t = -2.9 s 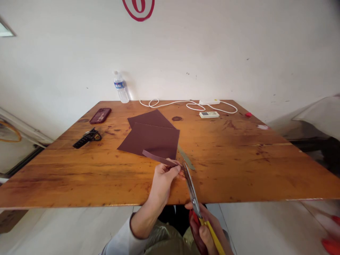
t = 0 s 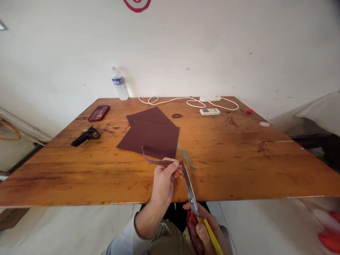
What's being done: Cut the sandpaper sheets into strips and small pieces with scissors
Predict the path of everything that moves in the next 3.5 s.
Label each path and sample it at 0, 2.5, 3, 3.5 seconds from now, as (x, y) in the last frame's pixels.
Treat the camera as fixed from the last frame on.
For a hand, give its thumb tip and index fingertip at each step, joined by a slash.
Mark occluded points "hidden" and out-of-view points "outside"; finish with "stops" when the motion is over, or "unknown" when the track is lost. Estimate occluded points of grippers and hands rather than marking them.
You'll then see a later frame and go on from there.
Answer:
scissors with red and yellow handles: hidden hidden (193, 204) (201, 199)
narrow maroon sandpaper strip: (158, 162) (158, 170) (157, 169) (157, 167)

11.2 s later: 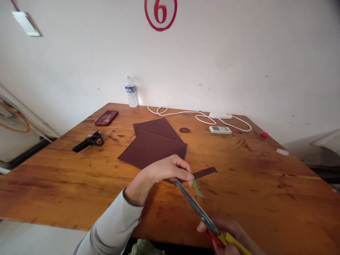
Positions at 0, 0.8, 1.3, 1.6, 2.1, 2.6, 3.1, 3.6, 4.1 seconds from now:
scissors with red and yellow handles: hidden hidden (210, 211) (208, 215) (204, 215) (204, 215) stops
narrow maroon sandpaper strip: (197, 175) (192, 155) (181, 147) (177, 149) (173, 150) stops
left hand: (196, 180)/(191, 186) (193, 160)/(192, 166) (191, 150)/(181, 152) (189, 154)/(182, 157) (189, 155)/(181, 159) stops

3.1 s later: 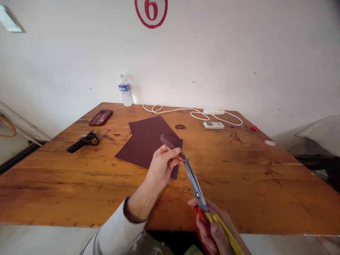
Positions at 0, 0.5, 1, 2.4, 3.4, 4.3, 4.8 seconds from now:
scissors with red and yellow handles: (201, 202) (203, 203) (202, 201) (200, 199) (199, 199) (201, 188) (213, 183)
narrow maroon sandpaper strip: (169, 145) (170, 144) (170, 145) (170, 152) (173, 153) (175, 152) (193, 168)
left hand: (184, 150)/(177, 152) (183, 150)/(175, 154) (183, 150)/(175, 154) (187, 152)/(182, 155) (186, 153)/(183, 155) (193, 162)/(189, 162) (206, 177)/(200, 178)
right hand: (211, 222)/(186, 206) (208, 218)/(189, 207) (208, 218)/(189, 206) (207, 209)/(187, 201) (205, 206)/(185, 198) (208, 192)/(190, 191) (201, 189)/(200, 191)

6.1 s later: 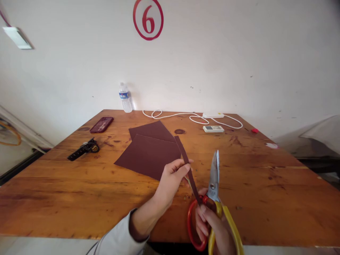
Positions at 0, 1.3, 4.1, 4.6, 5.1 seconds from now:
scissors with red and yellow handles: (213, 194) (198, 211) hidden (195, 211) (193, 225)
narrow maroon sandpaper strip: (189, 169) (169, 152) (168, 154) (166, 162) (159, 182)
left hand: (192, 167)/(195, 164) (177, 155)/(169, 161) (181, 160)/(177, 162) (185, 167)/(179, 168) (183, 183)/(178, 186)
right hand: (200, 201)/(198, 195) (216, 224)/(185, 216) unknown

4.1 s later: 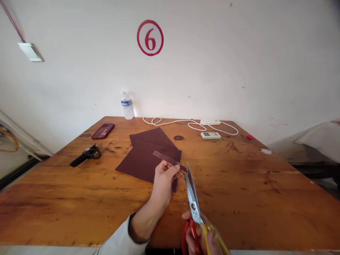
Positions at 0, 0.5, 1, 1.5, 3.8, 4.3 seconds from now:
scissors with red and yellow handles: hidden (195, 215) (194, 229) (194, 239) outside outside
narrow maroon sandpaper strip: (169, 159) (167, 167) (161, 186) (161, 198) (164, 191) (162, 187)
left hand: (182, 165)/(178, 167) (185, 171)/(180, 173) (183, 187)/(179, 189) (185, 198)/(179, 198) (184, 201)/(179, 200) (182, 199)/(176, 199)

